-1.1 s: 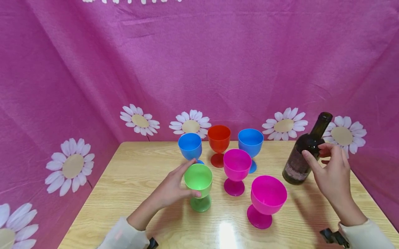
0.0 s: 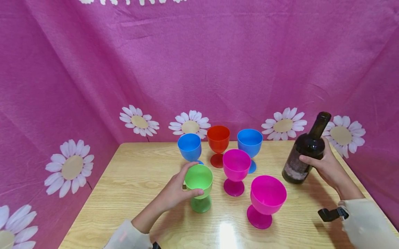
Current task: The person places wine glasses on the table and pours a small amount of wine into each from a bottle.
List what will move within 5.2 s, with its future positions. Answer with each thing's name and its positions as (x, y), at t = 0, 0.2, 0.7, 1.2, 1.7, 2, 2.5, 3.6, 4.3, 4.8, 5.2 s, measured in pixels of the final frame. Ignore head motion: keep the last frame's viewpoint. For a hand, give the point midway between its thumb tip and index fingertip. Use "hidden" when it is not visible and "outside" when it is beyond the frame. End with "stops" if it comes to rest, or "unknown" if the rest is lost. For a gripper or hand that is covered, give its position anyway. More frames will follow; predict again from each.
dark green wine bottle: (306, 149) (307, 150) (306, 151) (310, 146) (298, 146) (286, 146) (268, 151) (262, 157) stops
right hand: (303, 145) (303, 145) (304, 143) (306, 140) (291, 141) (277, 144) (260, 151) (248, 158) stops

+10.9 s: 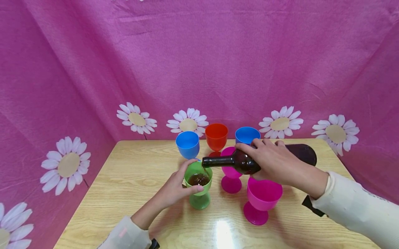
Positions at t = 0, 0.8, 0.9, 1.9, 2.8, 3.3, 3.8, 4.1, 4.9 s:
dark green wine bottle: (261, 158) (262, 157) (262, 156) (283, 146) (297, 145) (301, 146) (301, 149) (300, 150) (303, 152)
right hand: (243, 161) (244, 159) (245, 158) (271, 142) (292, 136) (298, 137) (299, 139) (300, 141) (302, 143)

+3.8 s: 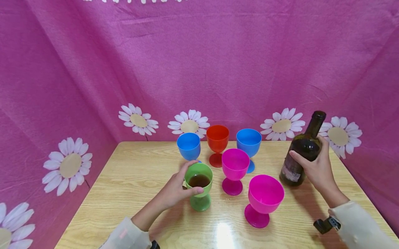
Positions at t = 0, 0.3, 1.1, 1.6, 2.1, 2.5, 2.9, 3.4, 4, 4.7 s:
left hand: (204, 171) (205, 171) (201, 168) (228, 177) (260, 190) (266, 189) (266, 184) stops
right hand: (301, 141) (302, 143) (304, 145) (304, 145) (305, 145) (304, 145) (304, 145) (304, 146) (304, 145) (298, 149)

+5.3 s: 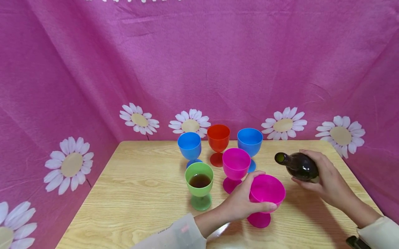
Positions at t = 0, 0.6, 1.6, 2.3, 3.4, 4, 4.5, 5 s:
dark green wine bottle: (304, 168) (311, 172) (316, 169) stops

